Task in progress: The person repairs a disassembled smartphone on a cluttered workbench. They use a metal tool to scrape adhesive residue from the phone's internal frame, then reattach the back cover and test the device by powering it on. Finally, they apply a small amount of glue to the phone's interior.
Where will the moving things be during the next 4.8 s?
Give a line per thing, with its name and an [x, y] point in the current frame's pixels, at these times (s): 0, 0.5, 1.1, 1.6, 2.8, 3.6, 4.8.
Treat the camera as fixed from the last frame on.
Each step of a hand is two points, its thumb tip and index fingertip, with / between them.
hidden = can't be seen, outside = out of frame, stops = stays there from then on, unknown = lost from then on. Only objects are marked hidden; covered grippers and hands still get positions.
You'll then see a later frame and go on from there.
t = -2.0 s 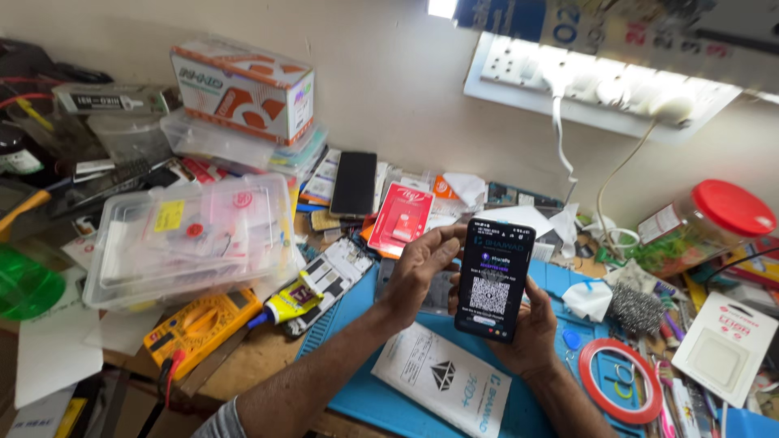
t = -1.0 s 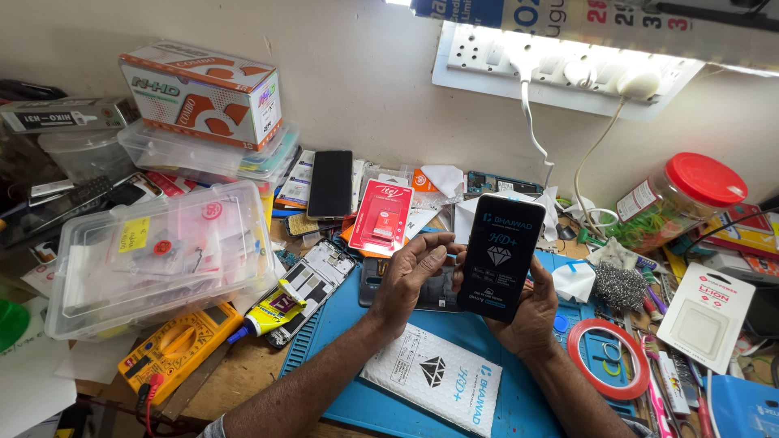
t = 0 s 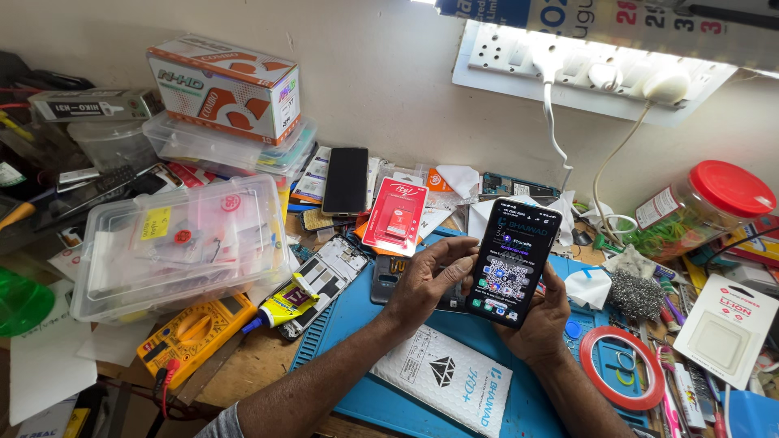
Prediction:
smartphone with exposed back: [512, 263] [512, 263] [523, 259] [527, 259] [483, 278] stops
left hand: [470, 262]/[476, 247] [469, 266]/[476, 250] [469, 269]/[472, 248] [470, 300]/[481, 257] [457, 248]/[472, 245] [445, 242]/[461, 258] [445, 242]/[460, 263]
right hand: [548, 262]/[498, 257] [548, 263]/[495, 258] [556, 264]/[500, 253] [562, 268]/[516, 255] [519, 277]/[472, 277] [512, 278]/[458, 280] [514, 274]/[459, 271]

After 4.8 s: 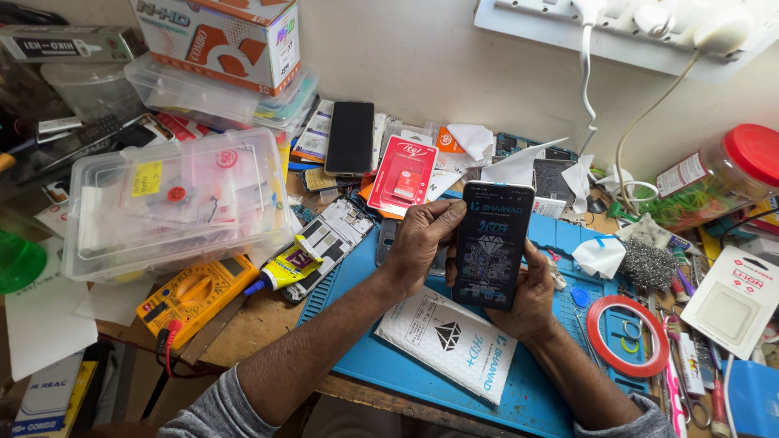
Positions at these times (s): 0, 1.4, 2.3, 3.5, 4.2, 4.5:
smartphone with exposed back: [492, 246] [506, 236] [507, 245] [528, 257] stops
left hand: [460, 204]/[474, 227] [467, 220]/[492, 216] [503, 245]/[494, 219] [519, 262]/[502, 210] [519, 263]/[499, 206] [473, 212]/[477, 194]
right hand: [532, 239]/[472, 236] [541, 234]/[484, 230] [555, 241]/[466, 250] [563, 240]/[472, 243] [561, 243]/[471, 245] [572, 242]/[467, 242]

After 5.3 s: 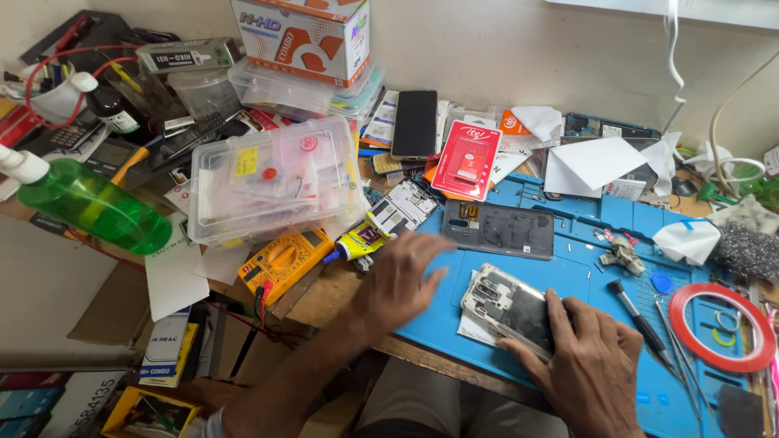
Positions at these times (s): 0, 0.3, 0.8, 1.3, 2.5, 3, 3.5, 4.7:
smartphone with exposed back: [521, 314] [513, 294] [531, 302] stops
gray phone back cover: [498, 229] [498, 229] [502, 219] [518, 202] [516, 223] stops
yellow glue tube with blue cap: [360, 240] [360, 240] [360, 240] [360, 240] [360, 240] [360, 240] [423, 247] [537, 370]
clear plastic box with yellow sticker: [274, 179] [274, 179] [274, 179] [274, 179] [243, 187] [283, 159] [259, 160] [259, 160]
left hand: [455, 266]/[448, 245] [445, 219]/[450, 179] [455, 220]/[460, 186] [476, 188]/[483, 170] [354, 173]/[358, 149] [341, 196]/[361, 162] [383, 276]/[397, 259] [493, 382]/[487, 343]
right hand: [506, 344]/[553, 292] [523, 326]/[550, 275] [540, 249]/[540, 221] [573, 257]/[575, 234] [606, 303]/[607, 279] [590, 289]/[593, 272] [593, 354]/[598, 324] [555, 389]/[573, 354]

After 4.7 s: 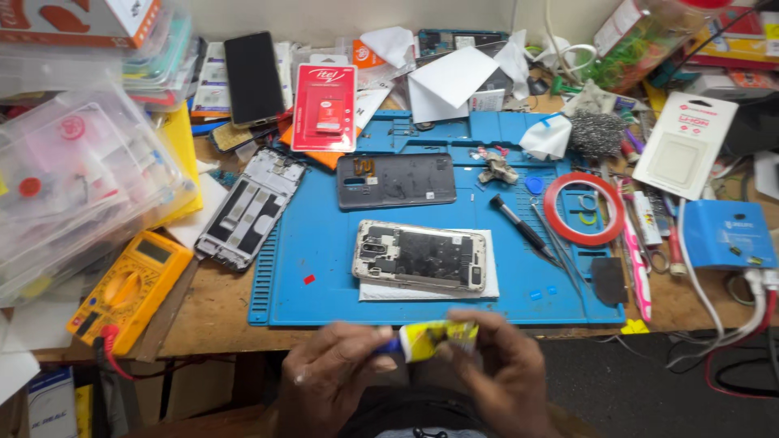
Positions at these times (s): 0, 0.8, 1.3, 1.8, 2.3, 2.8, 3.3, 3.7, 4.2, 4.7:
yellow glue tube with blue cap: [426, 338] [521, 195] stops
metal tweezers: [559, 249] [542, 239] [435, 272] [422, 270] [424, 270] [422, 264] [422, 262] [414, 274] [426, 263] [416, 268]
left hand: [387, 367]/[375, 328] [372, 312]/[353, 222] [378, 311]/[351, 222] [380, 309]/[353, 220] [380, 308]/[355, 223] [379, 309]/[356, 226] [379, 308]/[360, 230] stops
right hand: [452, 345]/[461, 306] [550, 262]/[558, 232] [419, 275]/[416, 258] [399, 270]/[396, 258] [400, 268]/[401, 257] [398, 263]/[397, 255] [397, 263]/[396, 255] [392, 267]/[392, 258] [399, 263]/[400, 256] [396, 264]/[401, 256]

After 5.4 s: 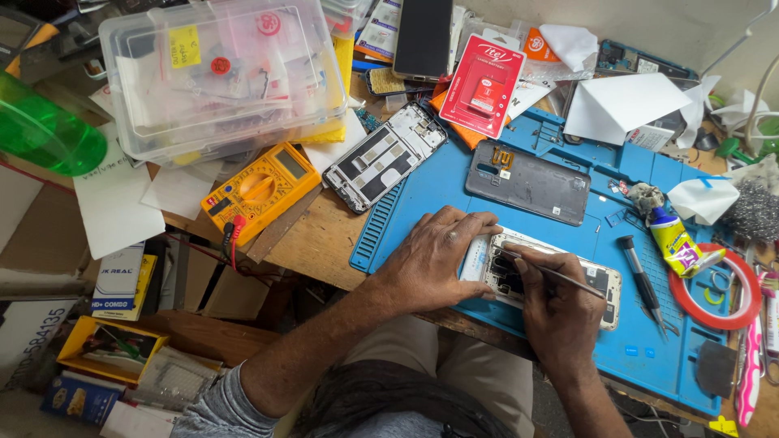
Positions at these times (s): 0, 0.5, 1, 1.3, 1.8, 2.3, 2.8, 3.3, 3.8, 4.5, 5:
metal tweezers: [554, 273] [554, 274] [560, 271] [554, 270] [562, 268] [558, 270] [637, 322] [664, 356] [649, 345] [548, 310] [544, 306]
left hand: [487, 298]/[495, 221] [488, 298]/[495, 221] [489, 298]/[496, 222] [488, 298]/[495, 222] [487, 297]/[493, 221] [488, 298]/[494, 220] [490, 259]/[493, 237] [476, 233]/[482, 231] [398, 192]/[389, 200] [469, 289]/[496, 229] [470, 286]/[495, 230]
right hand: [523, 262]/[526, 257] [524, 262]/[528, 258] [525, 262]/[529, 257] [524, 260]/[526, 254] [527, 259]/[528, 254] [525, 260]/[527, 254] [606, 296]/[618, 298] [636, 328]/[652, 335] [612, 321]/[620, 314] [514, 297]/[511, 283] [509, 298]/[504, 282]

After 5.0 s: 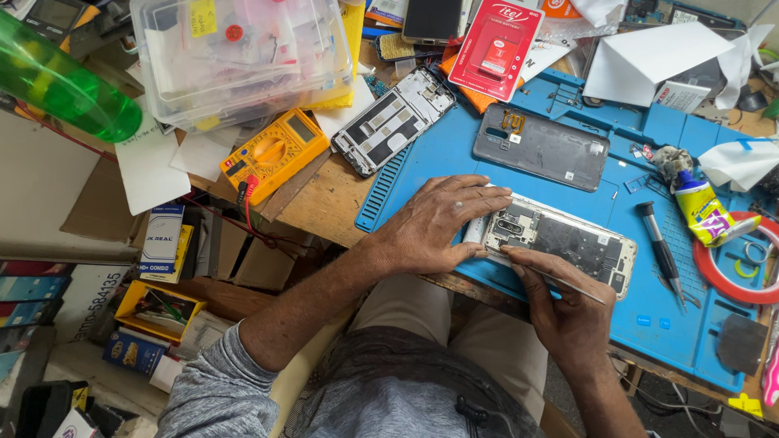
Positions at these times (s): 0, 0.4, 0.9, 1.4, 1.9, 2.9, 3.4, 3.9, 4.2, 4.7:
metal tweezers: [555, 277] [553, 274] [563, 275] [557, 264] [561, 264] [555, 264] [556, 261] [565, 264] [560, 262] [593, 269]
right hand: [518, 268]/[513, 251] [517, 266]/[513, 249] [527, 266]/[524, 249] [523, 254]/[520, 236] [525, 253]/[523, 236] [520, 251]/[518, 233] [520, 248]/[520, 232] [525, 249]/[525, 232] [523, 249]/[523, 233] [551, 250]/[552, 233]

